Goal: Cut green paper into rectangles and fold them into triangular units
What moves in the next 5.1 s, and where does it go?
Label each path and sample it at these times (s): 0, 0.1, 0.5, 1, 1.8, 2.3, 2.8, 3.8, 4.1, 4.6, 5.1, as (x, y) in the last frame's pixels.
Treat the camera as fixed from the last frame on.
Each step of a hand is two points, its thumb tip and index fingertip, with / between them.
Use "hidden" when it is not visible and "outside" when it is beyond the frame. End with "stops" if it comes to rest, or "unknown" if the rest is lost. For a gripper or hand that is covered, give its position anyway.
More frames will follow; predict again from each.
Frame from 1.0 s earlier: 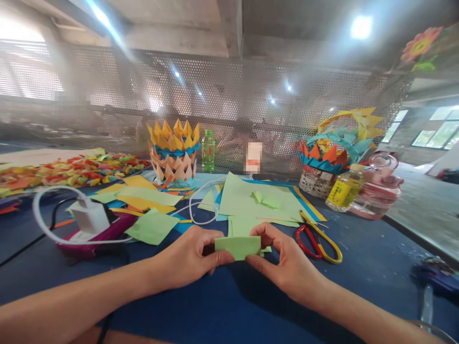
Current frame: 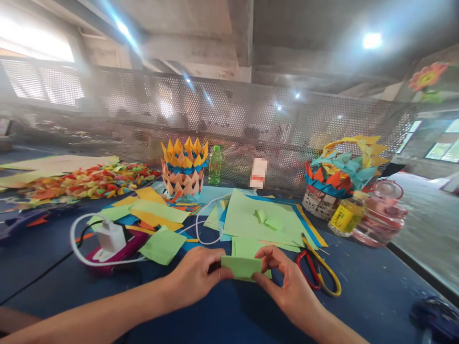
light green folding paper: (241, 267) (242, 266) (243, 261) (243, 259) (244, 260) (243, 263) (241, 274) (237, 280) (243, 284) (238, 282) (239, 280)
left hand: (232, 270)/(218, 277) (232, 270)/(219, 277) (230, 264)/(218, 276) (228, 259)/(215, 273) (228, 249)/(223, 264) (229, 249)/(227, 261) (231, 270)/(231, 267) (221, 285)/(238, 270) (227, 308)/(232, 315) (232, 307)/(231, 311) (230, 301)/(230, 310)
right hand: (255, 272)/(257, 261) (254, 272)/(257, 261) (256, 269)/(258, 258) (258, 265)/(259, 256) (259, 264)/(259, 253) (261, 265)/(258, 254) (263, 271)/(255, 261) (252, 289)/(245, 296) (252, 290)/(246, 297) (247, 288)/(254, 299) (248, 285)/(253, 293)

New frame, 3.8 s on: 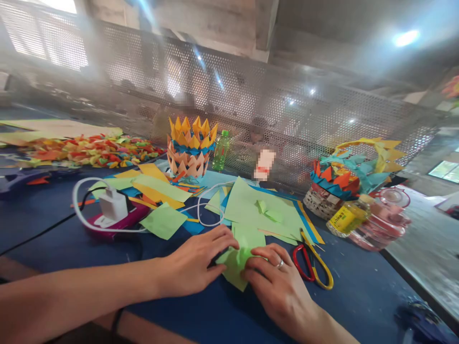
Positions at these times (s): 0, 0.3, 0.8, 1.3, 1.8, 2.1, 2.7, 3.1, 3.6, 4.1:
left hand: (219, 264)/(238, 253) (224, 285)/(228, 292) (229, 285)/(227, 289) (228, 280)/(226, 288) (232, 288)/(239, 280) (233, 285)/(243, 276) (233, 283)/(235, 281) (234, 283)/(229, 287) (226, 270)/(236, 280) (221, 252)/(227, 267)
right hand: (251, 271)/(242, 277) (250, 273)/(243, 278) (244, 270)/(251, 281) (245, 268)/(249, 276) (246, 266)/(250, 275) (246, 267)/(250, 275) (252, 269)/(248, 262) (242, 273)/(245, 262) (261, 275)/(248, 259) (259, 268)/(243, 274)

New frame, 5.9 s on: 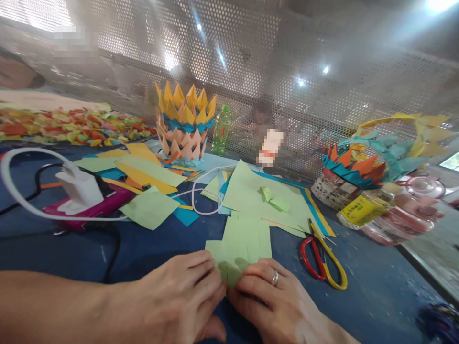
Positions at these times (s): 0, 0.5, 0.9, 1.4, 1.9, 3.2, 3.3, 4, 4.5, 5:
light green folding paper: (227, 261) (227, 262) (228, 262) (227, 263) (226, 264) (228, 278) (228, 278) (230, 279) (231, 274) (227, 274)
left hand: (228, 334)/(222, 303) (227, 336)/(220, 304) (226, 331)/(221, 303) (228, 308)/(213, 304) (221, 291)/(206, 293) (217, 276)/(224, 275) (218, 276)/(225, 276) (220, 271)/(221, 278) (215, 271)/(221, 277) (217, 269)/(223, 268)
right hand: (237, 306)/(228, 297) (236, 305)/(229, 296) (238, 309)/(226, 298) (237, 310)/(226, 307) (238, 307)/(227, 310) (249, 309)/(227, 313) (250, 309)/(227, 313) (250, 310)/(229, 319) (246, 308)/(218, 297) (244, 308)/(220, 307)

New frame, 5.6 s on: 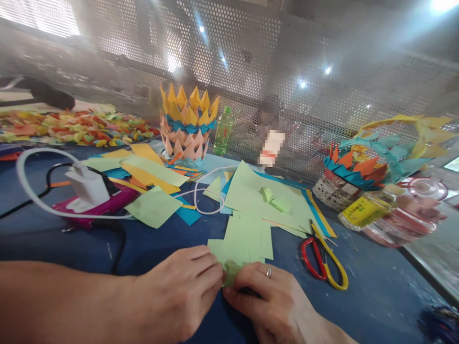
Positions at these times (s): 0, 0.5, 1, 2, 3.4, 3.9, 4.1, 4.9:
left hand: (213, 300)/(212, 301) (203, 291)/(204, 294) (214, 309)/(216, 303) unknown
right hand: (241, 298)/(226, 301) (240, 299)/(223, 301) (255, 282)/(231, 280) (238, 264)/(237, 270) (250, 258)/(244, 254) (249, 257)/(244, 252) (250, 257)/(244, 252) (254, 258)/(247, 252)

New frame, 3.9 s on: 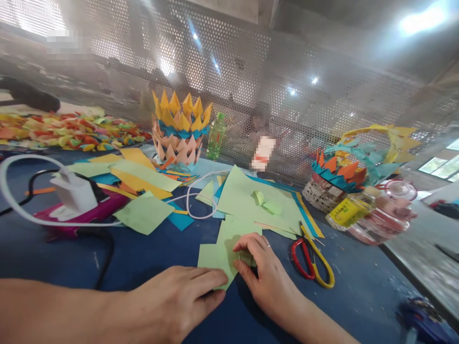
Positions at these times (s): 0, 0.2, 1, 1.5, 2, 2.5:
light green folding paper: (222, 260) (223, 260) (224, 270) (228, 270) (230, 258) (230, 264)
left hand: (189, 325)/(222, 306) (189, 306)/(226, 305) (222, 252)/(230, 232) (218, 264)/(240, 236) (223, 242)/(222, 239) (227, 248)/(235, 247)
right hand: (242, 261)/(237, 256) (242, 261)/(236, 256) (246, 262)/(239, 257) (249, 260)/(241, 253) (254, 258)/(248, 252) (231, 297)/(229, 296)

